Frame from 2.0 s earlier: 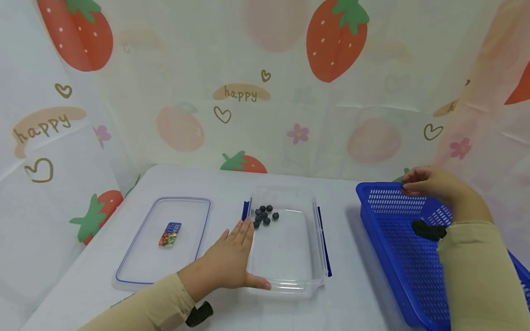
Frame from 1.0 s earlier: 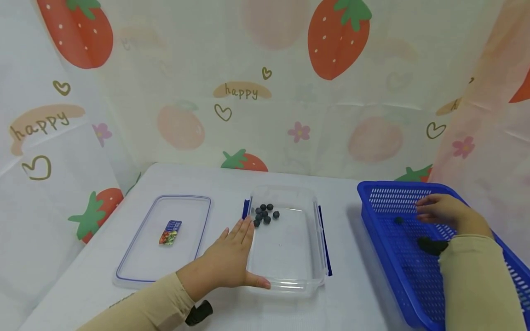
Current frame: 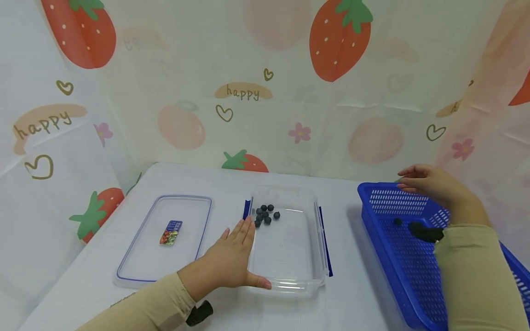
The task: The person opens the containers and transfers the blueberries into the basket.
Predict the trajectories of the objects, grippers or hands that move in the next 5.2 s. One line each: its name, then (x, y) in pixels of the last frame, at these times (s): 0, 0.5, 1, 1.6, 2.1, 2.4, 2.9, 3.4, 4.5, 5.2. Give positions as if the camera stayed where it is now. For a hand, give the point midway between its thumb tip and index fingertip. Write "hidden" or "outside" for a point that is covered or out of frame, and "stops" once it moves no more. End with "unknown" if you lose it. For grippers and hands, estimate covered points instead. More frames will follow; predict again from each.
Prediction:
blueberry: (267, 221) (267, 221) (267, 221) (267, 221) (267, 221) (267, 221) (267, 221) hidden (267, 201) (357, 167)
right hand: (387, 178) (339, 171) (291, 181) (266, 193) (265, 205) (267, 212) (266, 217) (266, 224) (266, 199) (346, 167)

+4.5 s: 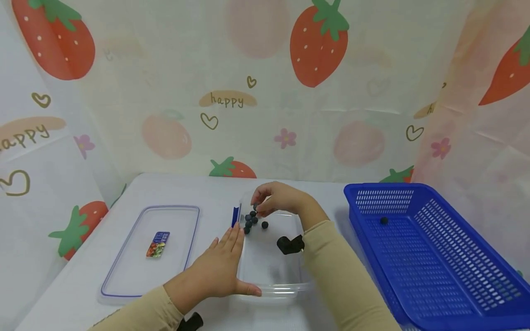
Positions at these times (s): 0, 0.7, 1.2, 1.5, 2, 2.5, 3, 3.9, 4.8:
blueberry: (254, 206) (342, 169) (400, 182) (413, 194) (419, 213) (415, 230) stops
right hand: (253, 205) (331, 169) (384, 180) (398, 193) (405, 206) (411, 205) (405, 186) (333, 159) (256, 189)

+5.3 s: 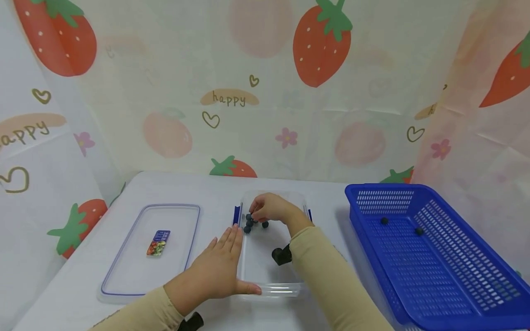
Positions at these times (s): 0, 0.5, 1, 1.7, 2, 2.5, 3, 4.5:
blueberry: (247, 229) (247, 229) (246, 230) (245, 229) (245, 224) (254, 200) (292, 176) (379, 225)
right hand: (249, 212) (249, 223) (247, 228) (245, 227) (244, 222) (251, 199) (286, 178) (369, 224)

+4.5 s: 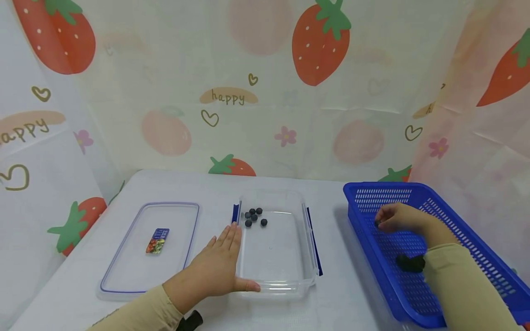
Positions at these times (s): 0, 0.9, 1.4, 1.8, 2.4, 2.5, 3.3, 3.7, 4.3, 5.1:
blueberry: (248, 223) (248, 223) (248, 223) (248, 223) (248, 223) (248, 223) (248, 223) (248, 221) (244, 214) (277, 171)
right hand: (367, 222) (371, 212) (361, 182) (315, 177) (262, 186) (258, 187) (249, 213) (248, 218) (243, 212) (273, 174)

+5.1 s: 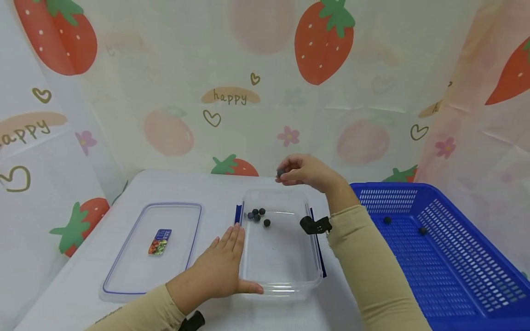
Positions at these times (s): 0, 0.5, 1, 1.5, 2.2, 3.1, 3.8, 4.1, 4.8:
blueberry: (280, 172) (336, 165) (378, 174) (395, 199) (396, 225) (393, 242) stops
right hand: (275, 175) (327, 166) (365, 176) (383, 198) (385, 222) (397, 208) (373, 183) (341, 180) (274, 191)

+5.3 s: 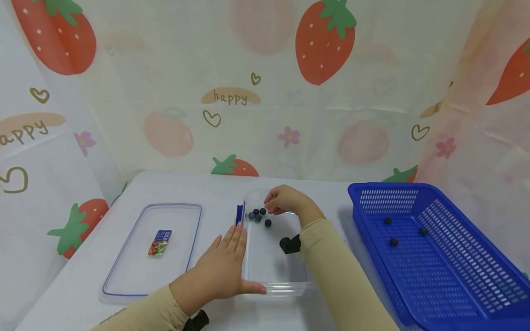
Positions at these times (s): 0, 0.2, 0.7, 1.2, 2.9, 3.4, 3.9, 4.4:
blueberry: (267, 222) (267, 222) (268, 223) (270, 219) (395, 184) (423, 206) (433, 232) (419, 246)
right hand: (262, 204) (263, 207) (265, 216) (265, 216) (377, 181) (404, 203) (414, 228) (418, 233)

